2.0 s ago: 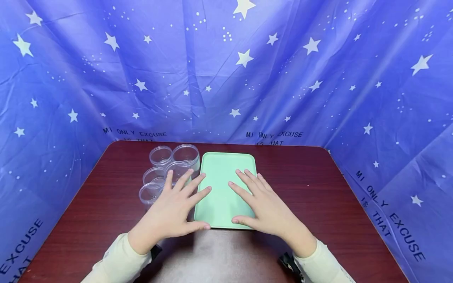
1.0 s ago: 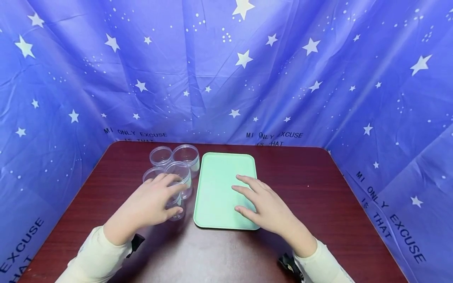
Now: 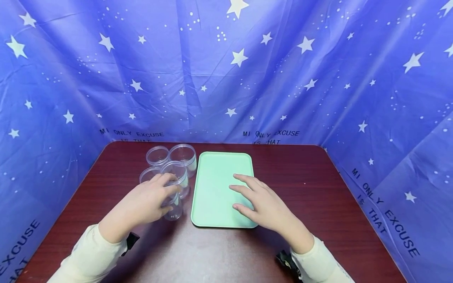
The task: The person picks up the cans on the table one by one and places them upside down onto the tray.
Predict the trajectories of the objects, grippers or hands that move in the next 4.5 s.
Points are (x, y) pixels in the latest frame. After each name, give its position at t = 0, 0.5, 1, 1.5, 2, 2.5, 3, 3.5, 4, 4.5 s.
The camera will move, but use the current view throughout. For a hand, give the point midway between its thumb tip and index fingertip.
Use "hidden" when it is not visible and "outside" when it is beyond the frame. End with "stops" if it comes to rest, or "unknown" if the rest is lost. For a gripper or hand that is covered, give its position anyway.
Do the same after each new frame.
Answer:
tall clear plastic jar: (171, 207) (171, 206) (170, 208) (171, 207) (177, 196) (189, 186) (199, 185) (207, 181) (214, 183) (217, 185)
left hand: (181, 201) (180, 202) (179, 204) (177, 203) (177, 196) (181, 189) (188, 187) (192, 182) (198, 183) (200, 186)
right hand: (237, 198) (238, 197) (239, 197) (241, 195) (242, 192) (244, 188) stops

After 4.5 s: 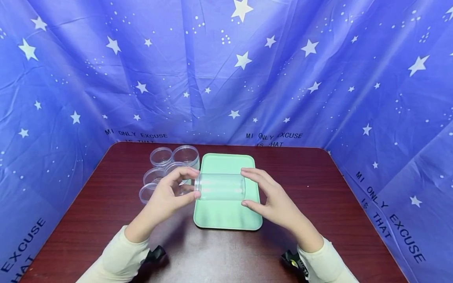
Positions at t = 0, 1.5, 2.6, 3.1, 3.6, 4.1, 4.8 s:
tall clear plastic jar: (220, 186) (224, 183) (238, 158) (242, 144) (242, 141) (242, 142) (242, 151)
left hand: (203, 186) (206, 187) (209, 188) (211, 191) (212, 192) (215, 195) (215, 198)
right hand: (248, 189) (252, 183) (262, 154) (262, 137) (257, 133) (253, 133) (247, 141)

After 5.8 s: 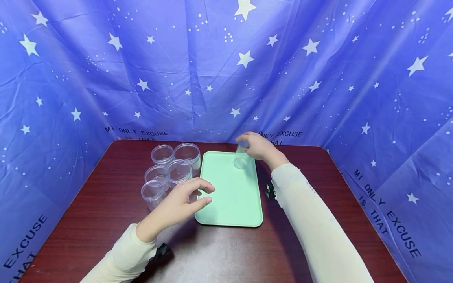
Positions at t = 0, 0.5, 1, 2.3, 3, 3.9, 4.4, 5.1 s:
right hand: (245, 145) (243, 146) (243, 146) (244, 144) (244, 144) (250, 158) (255, 170) (253, 177)

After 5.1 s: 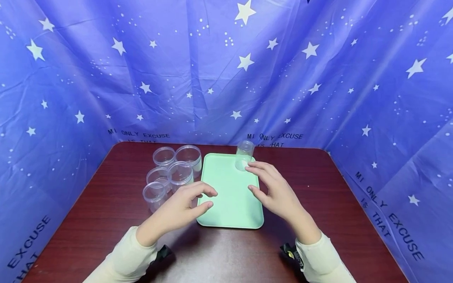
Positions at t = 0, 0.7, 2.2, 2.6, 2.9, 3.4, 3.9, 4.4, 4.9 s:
short clear plastic jar: (156, 197) (156, 197) (156, 197) (156, 197) (156, 197) (159, 198) (160, 198) (160, 202) (171, 200)
left hand: (220, 201) (209, 200) (169, 186) (170, 189) (171, 192) (170, 193) (170, 194) (169, 196) (176, 195)

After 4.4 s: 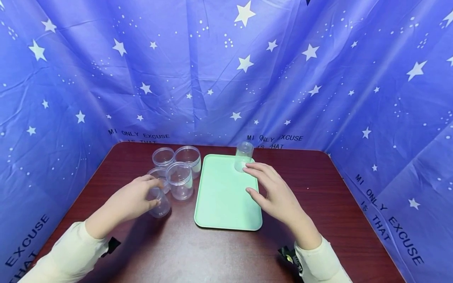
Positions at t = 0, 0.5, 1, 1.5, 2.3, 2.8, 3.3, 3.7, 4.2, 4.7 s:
short clear plastic jar: (158, 202) (168, 200) (183, 194) (195, 187) (208, 185) (212, 184) stops
left hand: (167, 197) (174, 195) (185, 189) (193, 184) (202, 183) (204, 183) (203, 185) stops

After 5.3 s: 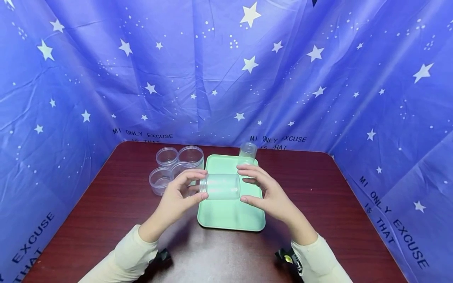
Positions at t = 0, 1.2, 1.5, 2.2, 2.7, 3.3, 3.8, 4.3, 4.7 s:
short clear plastic jar: (220, 186) (219, 184) (219, 184) (221, 184) (222, 181) (226, 178) (231, 170) (232, 161) (231, 154)
right hand: (245, 186) (240, 186) (240, 186) (242, 185) (244, 183) (248, 179) (251, 171) (252, 160) (249, 151)

